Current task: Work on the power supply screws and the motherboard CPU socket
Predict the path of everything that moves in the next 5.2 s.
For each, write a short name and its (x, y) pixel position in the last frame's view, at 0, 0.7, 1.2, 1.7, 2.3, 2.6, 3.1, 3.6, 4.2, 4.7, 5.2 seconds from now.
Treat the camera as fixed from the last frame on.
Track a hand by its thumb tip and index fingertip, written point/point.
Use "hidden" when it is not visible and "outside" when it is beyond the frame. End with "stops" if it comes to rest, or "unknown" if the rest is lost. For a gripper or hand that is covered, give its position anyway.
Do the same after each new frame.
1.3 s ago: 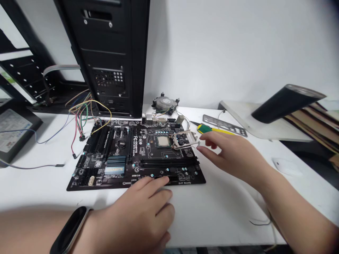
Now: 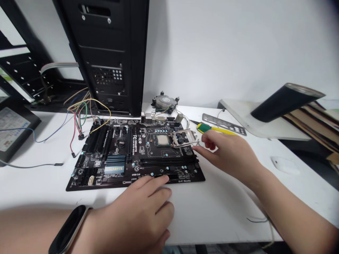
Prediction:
metal CPU socket load plate: (183, 138) (183, 138) (183, 138) (183, 138) (183, 138) (183, 138) (183, 138) (183, 138) (183, 138) (181, 135) (165, 138)
right hand: (193, 144)/(209, 147) (193, 144)/(205, 146) (194, 145)/(205, 146) (192, 144)/(207, 149) (192, 146)/(208, 147) (192, 146)/(206, 146) (192, 145)/(205, 147) (193, 144)/(206, 149) (193, 147)/(199, 144) (192, 151)/(186, 137) (189, 156)/(180, 138)

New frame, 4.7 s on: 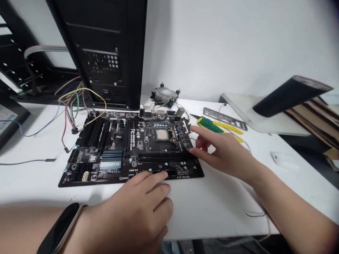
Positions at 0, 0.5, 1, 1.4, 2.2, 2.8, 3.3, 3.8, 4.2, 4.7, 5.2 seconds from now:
metal CPU socket load plate: (181, 130) (165, 132) (162, 135) (162, 135) (173, 130) (172, 129) (173, 128) (174, 129) (181, 131) stops
left hand: (170, 226)/(169, 207) (172, 224)/(170, 206) (173, 216)/(171, 203) (173, 203)/(170, 201) (178, 215)/(170, 202) (175, 212)/(168, 203) (172, 216)/(167, 206) (171, 221)/(165, 208) (170, 220)/(168, 206) (169, 221)/(169, 204) (171, 219)/(170, 204)
right hand: (192, 146)/(186, 131) (189, 152)/(180, 133) (194, 146)/(189, 128) (197, 143)/(192, 135) (191, 143)/(201, 156) (196, 138)/(193, 143) (192, 139)/(186, 140) (187, 144)/(176, 127) (196, 136)/(190, 136) (202, 132)/(192, 136) (206, 127)/(191, 135)

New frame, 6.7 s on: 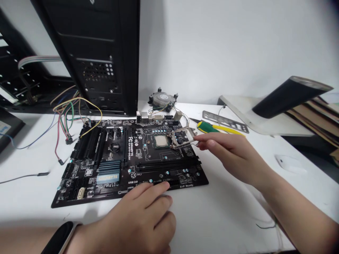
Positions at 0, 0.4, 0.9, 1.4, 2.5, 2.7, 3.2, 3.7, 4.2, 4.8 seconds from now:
right hand: (203, 139)/(192, 142) (200, 142)/(192, 141) (199, 143)/(192, 141) (198, 145)/(193, 141) (197, 147)/(191, 143) (196, 146)/(190, 142) (196, 147)/(190, 142) (203, 144)/(197, 137) (200, 147)/(194, 141) (199, 148)/(193, 141)

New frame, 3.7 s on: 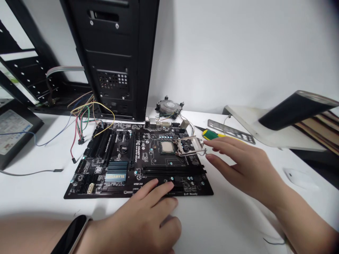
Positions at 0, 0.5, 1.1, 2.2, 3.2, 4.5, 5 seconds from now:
left hand: (176, 244)/(170, 225) (176, 243)/(171, 226) (175, 242)/(171, 225) (179, 242)/(172, 214) (171, 247)/(170, 225) (178, 252)/(170, 224) (178, 250)/(170, 224)
right hand: (209, 151)/(203, 145) (206, 154)/(200, 148) (204, 155)/(199, 148) (206, 155)/(202, 146) (186, 199)/(177, 190) (178, 198)/(173, 178) (171, 205)/(172, 181)

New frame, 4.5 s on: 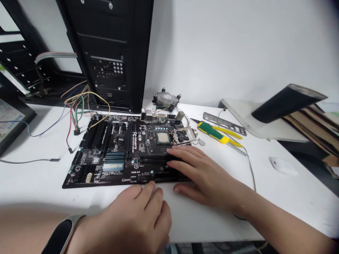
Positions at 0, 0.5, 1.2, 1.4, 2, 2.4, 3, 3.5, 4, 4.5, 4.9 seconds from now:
left hand: (170, 228)/(164, 206) (170, 226)/(164, 206) (165, 228)/(165, 206) (165, 225)/(163, 206) (164, 225)/(162, 209) (165, 225)/(162, 208) (166, 228)/(163, 209) (166, 229)/(161, 212) (166, 229)/(161, 212) (169, 233)/(161, 209) (169, 230)/(163, 208)
right hand: (172, 183)/(168, 166) (166, 190)/(167, 169) (164, 195)/(165, 169) (164, 195)/(165, 169) (169, 183)/(168, 166) (154, 157)/(149, 144) (146, 158)/(147, 149) (146, 158)/(147, 151) (147, 159)/(147, 150) (158, 149)/(151, 132) (200, 131)/(199, 119)

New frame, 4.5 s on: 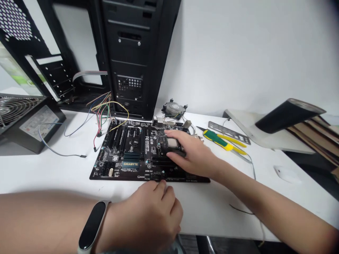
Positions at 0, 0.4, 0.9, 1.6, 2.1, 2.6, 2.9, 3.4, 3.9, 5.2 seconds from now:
left hand: (181, 223)/(173, 204) (181, 221)/(174, 203) (180, 219)/(176, 204) (179, 217)/(181, 205) (181, 216)/(183, 206) (179, 215)/(181, 206) (180, 215)/(182, 206) (181, 218)/(182, 207) (175, 222)/(180, 207) (174, 220)/(182, 206)
right hand: (170, 151)/(164, 136) (207, 137)/(206, 127) (209, 138)/(202, 136) (205, 141)/(199, 143) (205, 143)/(200, 143) (205, 143)/(201, 143) (204, 143)/(201, 144) (204, 144)/(200, 144) (203, 144)/(201, 145) (221, 129)/(218, 133)

